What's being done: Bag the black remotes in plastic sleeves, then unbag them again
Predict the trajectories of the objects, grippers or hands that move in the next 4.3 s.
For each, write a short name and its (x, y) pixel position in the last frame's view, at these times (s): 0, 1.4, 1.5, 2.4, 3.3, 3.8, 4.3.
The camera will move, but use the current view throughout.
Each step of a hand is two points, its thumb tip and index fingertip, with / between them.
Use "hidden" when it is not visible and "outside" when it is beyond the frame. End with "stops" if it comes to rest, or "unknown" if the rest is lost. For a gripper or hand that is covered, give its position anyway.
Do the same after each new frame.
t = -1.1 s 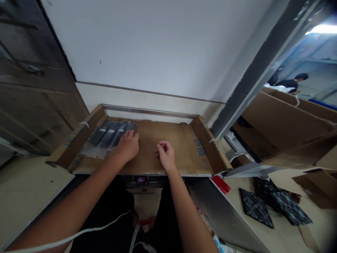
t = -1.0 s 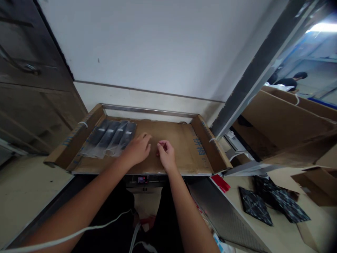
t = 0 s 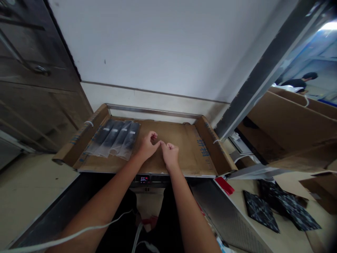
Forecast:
black remote with white label: (131, 137) (152, 148) (152, 148) (152, 147) (167, 135) (170, 133) (171, 133)
translucent plastic sleeve: (129, 141) (147, 150) (148, 150) (149, 149) (167, 136) stops
left hand: (159, 141)/(157, 137) (152, 152)/(152, 145) (153, 151)/(152, 145) (153, 150)/(152, 144) (160, 141)/(160, 134) (157, 138)/(158, 131) (156, 138)/(159, 130)
right hand: (162, 142)/(169, 151) (163, 141)/(163, 141) (164, 142)/(164, 142) (166, 143)/(164, 143) (185, 136)/(184, 137) (186, 138)/(187, 139) (187, 134)/(183, 135)

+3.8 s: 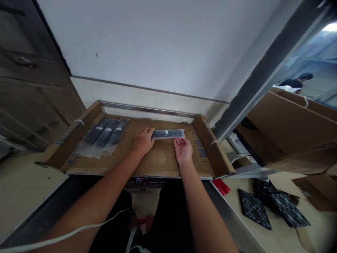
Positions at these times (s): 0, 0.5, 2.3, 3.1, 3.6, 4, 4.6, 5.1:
black remote with white label: (166, 134) (167, 134) (146, 123) (142, 119) (145, 120) (154, 127) (189, 135) (192, 141)
translucent plastic sleeve: (164, 134) (165, 134) (188, 109) (155, 143) stops
left hand: (153, 138)/(155, 131) (152, 138)/(155, 130) (140, 124)/(142, 123) (136, 122)/(138, 122) (140, 125)/(142, 123) (146, 130)/(148, 125) (145, 127)/(148, 126) (144, 127)/(146, 127)
right hand: (183, 139)/(184, 139) (184, 134)/(180, 135) (225, 106)/(218, 106) unknown

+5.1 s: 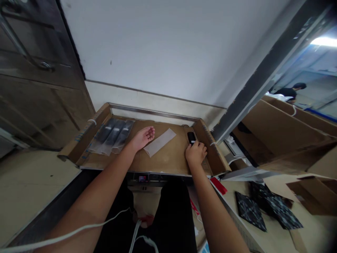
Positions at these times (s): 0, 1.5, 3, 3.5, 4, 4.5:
black remote with white label: (124, 134) (124, 134) (136, 139) (161, 163) (148, 166) (137, 174)
translucent plastic sleeve: (122, 137) (122, 137) (135, 140) (159, 165) (146, 169) (151, 158)
left hand: (150, 128)/(152, 128) (144, 130)/(144, 129) (140, 145)/(138, 139) (162, 172)/(167, 156) (142, 179)/(148, 176) (133, 191)/(136, 187)
right hand: (192, 146)/(195, 143) (182, 144)/(181, 143) (180, 143)/(179, 145) (180, 152)/(171, 155) (171, 149)/(162, 153) (174, 137)/(164, 143)

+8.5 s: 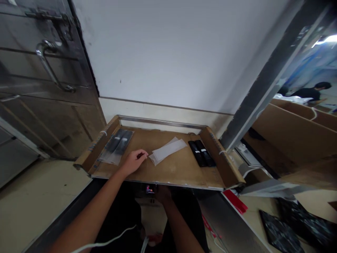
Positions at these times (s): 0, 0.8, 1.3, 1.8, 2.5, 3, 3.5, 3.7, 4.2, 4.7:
black remote with white label: (123, 143) (123, 143) (123, 143) (123, 143) (123, 143) (126, 138) (139, 145) (144, 144) (172, 159) (171, 151)
translucent plastic sleeve: (121, 148) (121, 148) (121, 148) (121, 148) (121, 148) (125, 141) (137, 147) (140, 151) (168, 161) (167, 152)
left hand: (146, 155)/(148, 157) (146, 155)/(148, 156) (146, 154)/(147, 156) (146, 154)/(147, 155) (145, 152)/(146, 153) (131, 143)/(128, 139) (141, 149)/(137, 143) (148, 148)/(146, 140) (173, 165)/(174, 156) (158, 151)/(157, 152)
right hand: (156, 187)/(156, 184) (157, 197)/(155, 190) (157, 197)/(155, 189) (158, 198)/(156, 191) (176, 175)/(178, 186) (179, 150)/(178, 156) (180, 149)/(180, 156) (181, 148)/(180, 155) (182, 148)/(180, 156) (187, 146)/(184, 151)

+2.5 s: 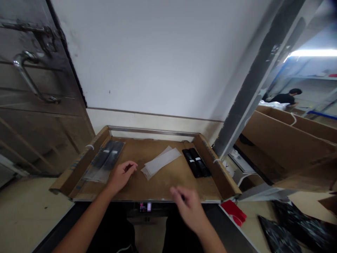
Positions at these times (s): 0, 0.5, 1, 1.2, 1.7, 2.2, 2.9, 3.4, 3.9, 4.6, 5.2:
black remote with white label: (113, 156) (115, 151) (130, 157) (134, 157) (165, 173) (164, 163) (163, 165) (152, 155) (151, 162) (137, 160) (129, 159)
translucent plastic sleeve: (110, 162) (115, 154) (128, 159) (130, 165) (160, 174) (160, 165) (160, 168) (148, 165) (157, 144) (174, 152) (151, 161)
left hand: (136, 166)/(137, 167) (121, 156)/(118, 152) (132, 162)/(128, 155) (139, 162)/(137, 152) (166, 180)/(167, 168) (150, 164)/(149, 165) (154, 171)/(151, 167) (154, 177)/(153, 166) (154, 176)/(152, 168) (146, 166)/(141, 166) (138, 162)/(134, 164)
right hand: (169, 191)/(172, 204) (172, 161)/(172, 167) (173, 160)/(174, 167) (174, 159)/(174, 167) (175, 159)/(174, 168) (180, 157)/(177, 161) (181, 159)/(181, 160) (160, 137)/(160, 140) (178, 119)/(176, 120) (193, 145)/(191, 143) (169, 156)/(171, 148)

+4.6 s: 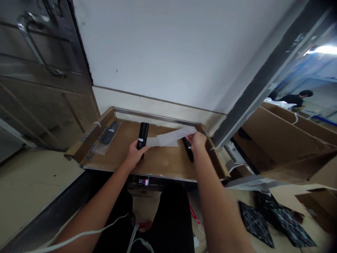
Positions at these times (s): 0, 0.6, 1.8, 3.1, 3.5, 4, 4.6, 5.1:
black remote with white label: (142, 140) (134, 138) (181, 146) (184, 148) stops
black remote with white label: (110, 134) (110, 134) (110, 134) (116, 135) (118, 135) (152, 150) (164, 136) (158, 141)
translucent plastic sleeve: (177, 136) (155, 141) stops
translucent plastic sleeve: (106, 138) (106, 138) (106, 138) (114, 137) (116, 137) (149, 154) (162, 141) (173, 120)
left hand: (149, 146)/(144, 146) (142, 142)/(139, 143) (156, 153)/(157, 155) (121, 142)/(115, 138) (119, 142)/(115, 139) (146, 164)/(149, 157) (162, 154)/(162, 149) (162, 153)/(157, 151)
right hand: (194, 133)/(193, 131) (170, 140)/(173, 134) (180, 151)/(185, 147) (174, 150)/(174, 150) (173, 150)/(173, 151) (166, 140)/(162, 143) (178, 120)/(172, 122) (203, 98)/(192, 99)

